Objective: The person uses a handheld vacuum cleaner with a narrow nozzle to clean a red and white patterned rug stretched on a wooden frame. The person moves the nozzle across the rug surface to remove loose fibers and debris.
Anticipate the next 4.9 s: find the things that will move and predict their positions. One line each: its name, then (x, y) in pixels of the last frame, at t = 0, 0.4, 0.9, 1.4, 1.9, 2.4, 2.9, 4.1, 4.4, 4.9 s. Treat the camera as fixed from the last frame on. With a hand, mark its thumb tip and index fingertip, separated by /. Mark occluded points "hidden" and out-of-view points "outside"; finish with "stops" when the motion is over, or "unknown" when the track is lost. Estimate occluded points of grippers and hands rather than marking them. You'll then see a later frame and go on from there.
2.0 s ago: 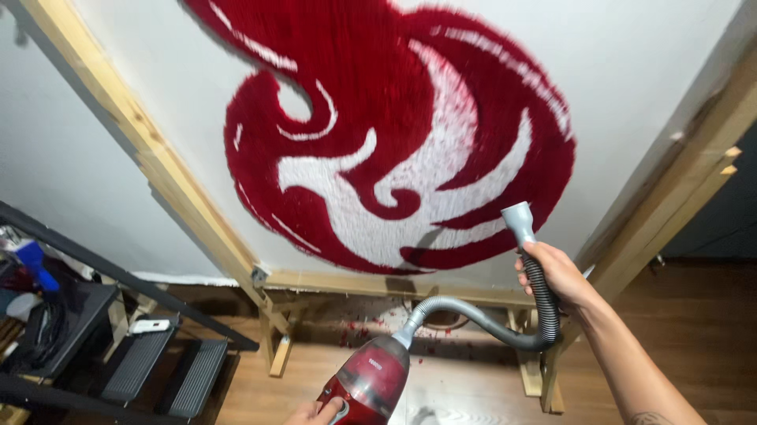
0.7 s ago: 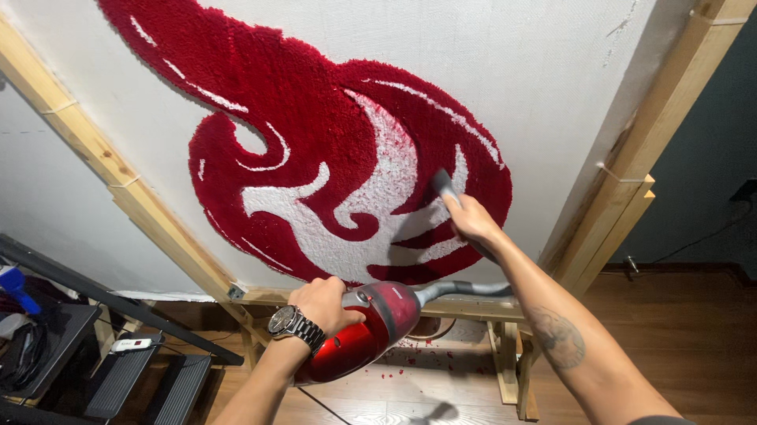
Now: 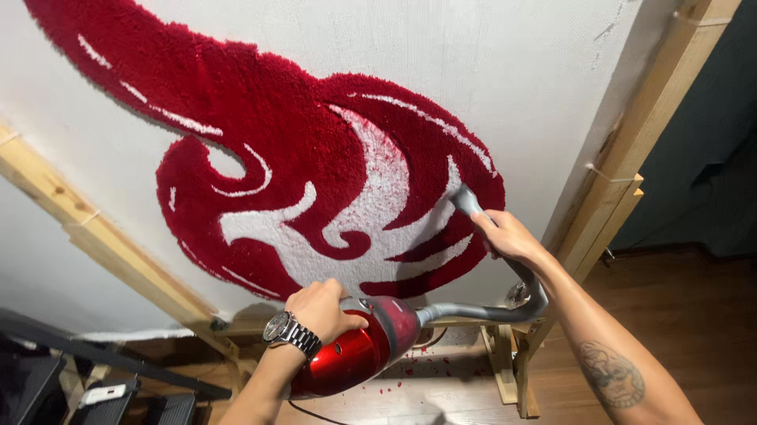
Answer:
red handheld vacuum cleaner with grey hose: (358, 342) (356, 330) (357, 356) (356, 367) (372, 400) (379, 385) (370, 387) (265, 414) (247, 386) (231, 377)
left hand: (368, 323)/(345, 297) (357, 314)/(342, 287) (357, 340)/(342, 311) (362, 347)/(344, 334) (375, 378)/(353, 363) (384, 366)/(364, 347) (369, 371)/(350, 358) (236, 398)/(237, 385) (230, 385)/(225, 371) (222, 364)/(222, 352)
right hand: (474, 211)/(477, 232) (476, 207)/(482, 211) (487, 277)/(496, 281) (511, 282)/(518, 295) (497, 320)/(506, 330) (479, 322)/(486, 323) (458, 320)/(466, 319) (282, 333)/(293, 341) (255, 316)/(268, 311) (251, 288)/(264, 295)

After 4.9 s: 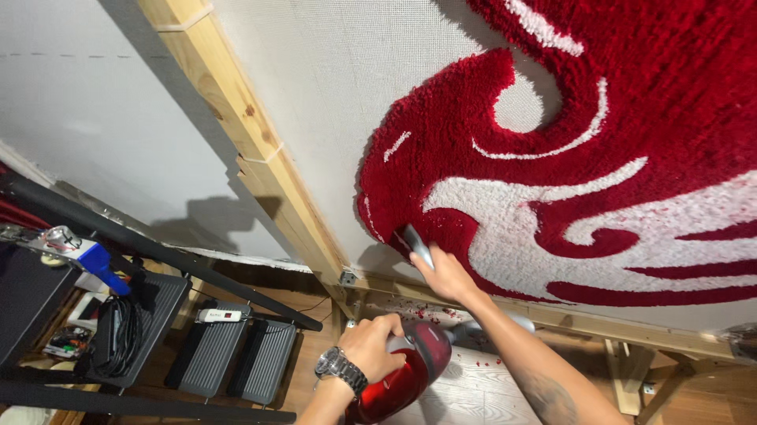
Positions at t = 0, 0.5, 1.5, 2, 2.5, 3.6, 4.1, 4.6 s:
red handheld vacuum cleaner with grey hose: (405, 368) (405, 374) (412, 346) (400, 352) (385, 372) (385, 339) (402, 335) (411, 336)
left hand: (403, 357)/(398, 339) (404, 358)/(402, 340) (409, 330)/(404, 314) (402, 333)/(398, 318) (386, 351)/(383, 338) (395, 309)/(394, 296) (422, 305)/(423, 291) (431, 308)/(433, 294)
right hand: (416, 259)/(425, 267) (443, 251)/(458, 253) (449, 206)/(472, 211) (441, 218)/(456, 223) (427, 247)/(440, 259) (453, 249)/(470, 259) (499, 265)/(513, 272) (524, 278)/(534, 287)

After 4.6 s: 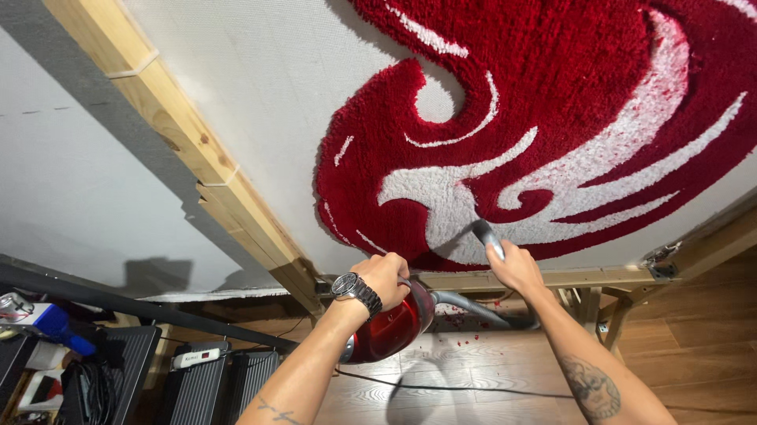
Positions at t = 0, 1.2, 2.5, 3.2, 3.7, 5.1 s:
red handheld vacuum cleaner with grey hose: (392, 321) (386, 316) (385, 308) (373, 308) (361, 312) (422, 303)
left hand: (404, 289)/(403, 277) (395, 284)/(395, 274) (388, 274)/(388, 266) (376, 276)/(374, 268) (365, 278)/(364, 269) (435, 270)/(431, 264)
right hand: (478, 248)/(488, 256) (435, 223)/(445, 227) (404, 199)/(421, 197) (411, 199)/(430, 195) (402, 206)/(421, 206) (531, 180)/(538, 200)

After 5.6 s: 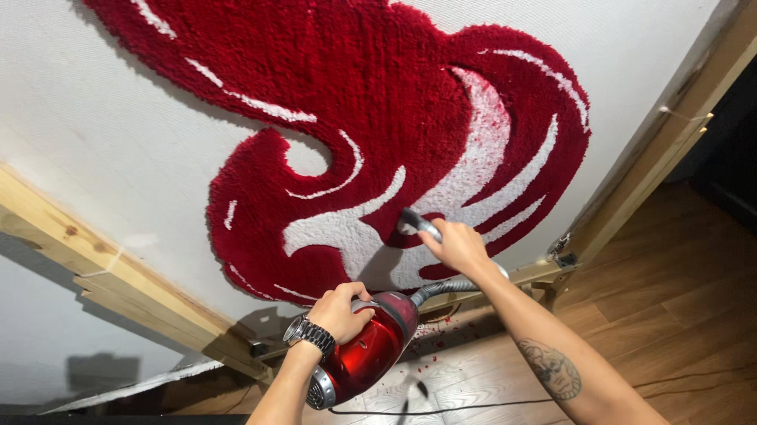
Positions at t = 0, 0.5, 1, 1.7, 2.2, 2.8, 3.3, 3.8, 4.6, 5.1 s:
red handheld vacuum cleaner with grey hose: (367, 347) (381, 350) (382, 359) (387, 353) (401, 338) (417, 319) (430, 311) (412, 319) (404, 326) (393, 326)
left hand: (370, 313)/(369, 302) (386, 317)/(384, 306) (387, 326)/(383, 317) (394, 319)/(387, 311) (412, 299)/(406, 292) (423, 281)/(415, 276) (436, 272)/(427, 268) (425, 277)/(416, 271) (419, 286)/(411, 279) (400, 291)/(393, 285)
right hand: (422, 239)/(432, 235) (423, 246)/(431, 241) (458, 246)/(468, 251) (464, 248)/(463, 231) (441, 249)/(439, 238) (502, 223)/(501, 211) (512, 218)/(511, 207) (507, 243)/(507, 237) (463, 261)/(460, 251) (446, 250)/(443, 242)

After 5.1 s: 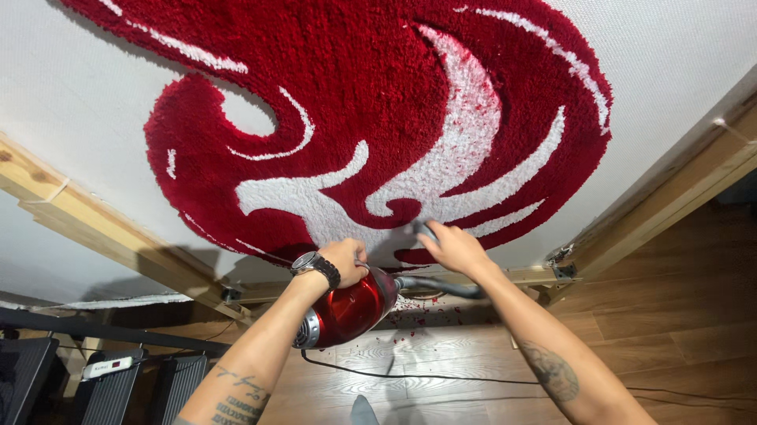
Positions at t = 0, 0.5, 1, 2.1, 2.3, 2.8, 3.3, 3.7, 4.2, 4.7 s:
red handheld vacuum cleaner with grey hose: (351, 306) (353, 296) (345, 293) (350, 282) (359, 284) (370, 280) (374, 276) (372, 276) (364, 272) (347, 266)
left hand: (366, 271)/(362, 264) (369, 259)/(365, 251) (359, 255)/(355, 248) (364, 246)/(362, 239) (373, 245)/(369, 239) (385, 244)/(381, 237) (391, 239)/(389, 231) (390, 237)/(387, 230) (380, 234)/(377, 225) (365, 224)/(363, 215)
right hand: (424, 239)/(427, 229) (415, 219)/(423, 211) (406, 215)/(418, 216) (433, 185)/(448, 196) (452, 171)/(468, 183) (471, 157)/(479, 170) (435, 136)/(452, 147) (418, 137)/(432, 146) (388, 118)/(408, 126) (407, 76)/(425, 95)

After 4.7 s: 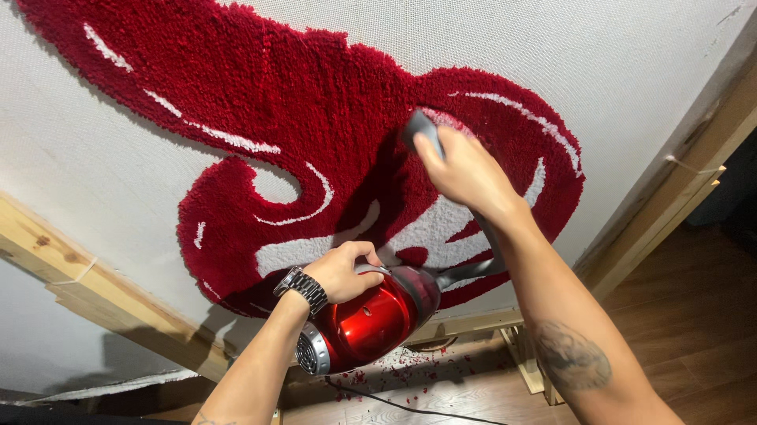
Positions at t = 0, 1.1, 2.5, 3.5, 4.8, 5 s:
red handheld vacuum cleaner with grey hose: (371, 319) (378, 330) (389, 330) (378, 337) (374, 344) (385, 339)
left hand: (382, 276)/(378, 268) (391, 293)/(388, 283) (404, 290)/(400, 281) (396, 299)/(390, 289) (384, 303)/(378, 296) (389, 296)/(384, 289)
right hand: (415, 146)/(428, 158) (480, 180)/(485, 197) (498, 202)/(503, 218) (496, 223)/(500, 238) (482, 196)/(475, 208) (461, 139)/(461, 158)

